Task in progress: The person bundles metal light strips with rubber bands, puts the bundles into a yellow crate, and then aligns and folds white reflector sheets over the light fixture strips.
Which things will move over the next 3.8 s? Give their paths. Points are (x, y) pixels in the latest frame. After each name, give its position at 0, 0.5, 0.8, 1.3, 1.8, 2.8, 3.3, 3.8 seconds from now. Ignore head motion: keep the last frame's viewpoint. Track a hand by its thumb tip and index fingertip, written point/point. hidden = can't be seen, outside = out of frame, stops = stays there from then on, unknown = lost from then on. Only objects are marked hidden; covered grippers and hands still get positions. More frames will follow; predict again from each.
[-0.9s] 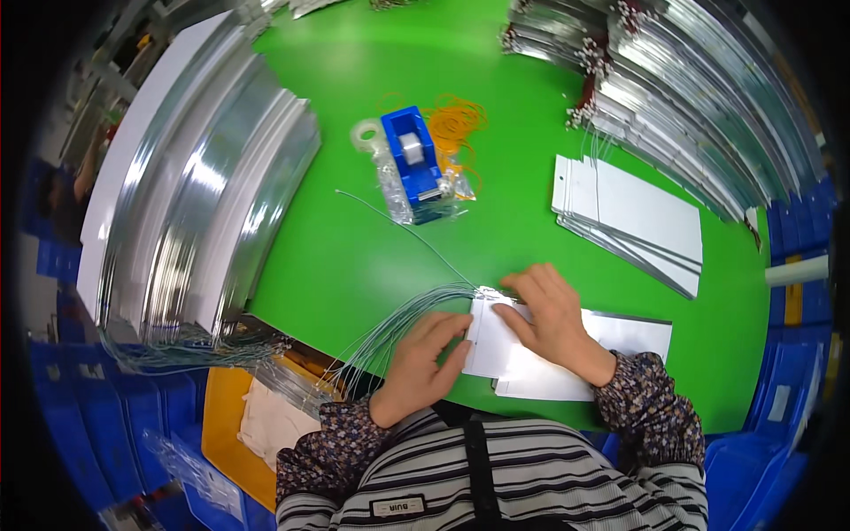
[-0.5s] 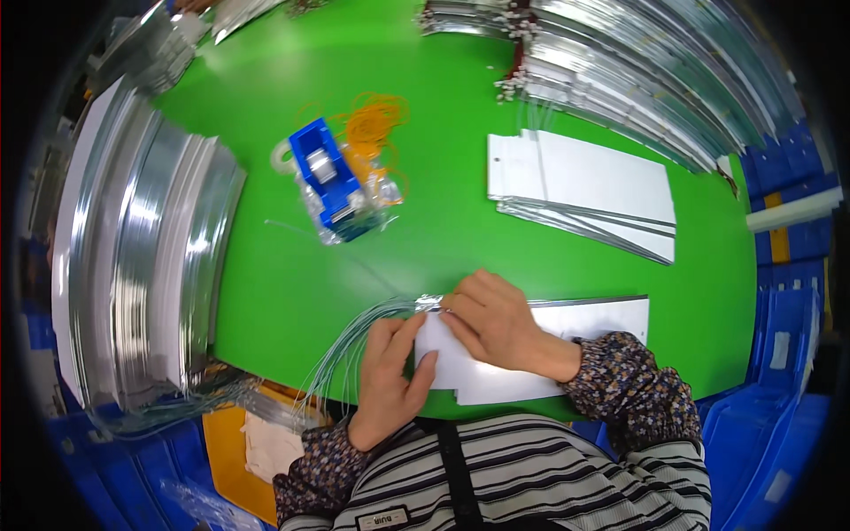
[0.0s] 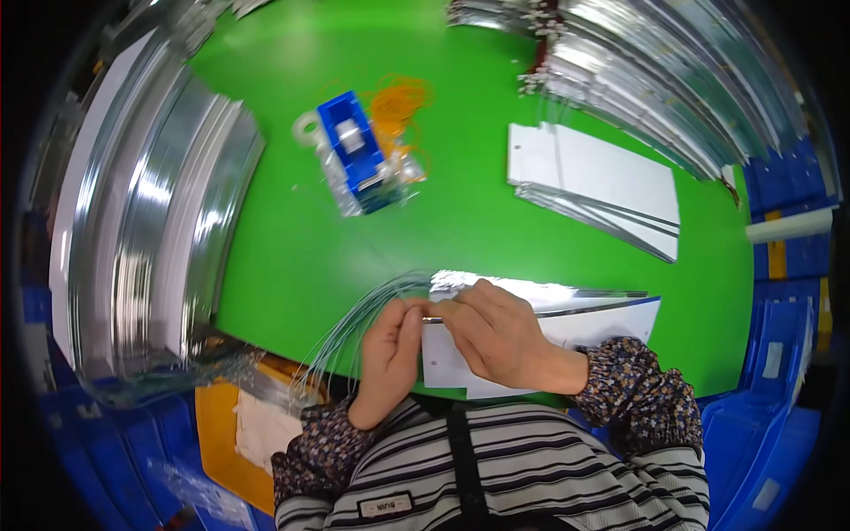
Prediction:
white reflector panel with light strip and wire: (545, 348) (506, 385) (511, 384) (488, 354) (486, 353) (498, 354) stops
piece of clear tape: hidden hidden hidden hidden (373, 152) (402, 331) (408, 337) hidden
left hand: (417, 314)/(428, 312) (413, 369)/(427, 358) (421, 373)/(432, 367) (388, 335)/(401, 334) (391, 331)/(402, 332) (394, 343)/(411, 337) (398, 339)/(409, 346) (403, 345)/(411, 351)
right hand: (455, 327)/(441, 307) (437, 370)/(429, 359) (462, 367)/(461, 365) (405, 186)/(416, 182) (379, 162)/(382, 163) (435, 328)/(409, 330) (425, 338)/(405, 336) (417, 354)/(418, 347)

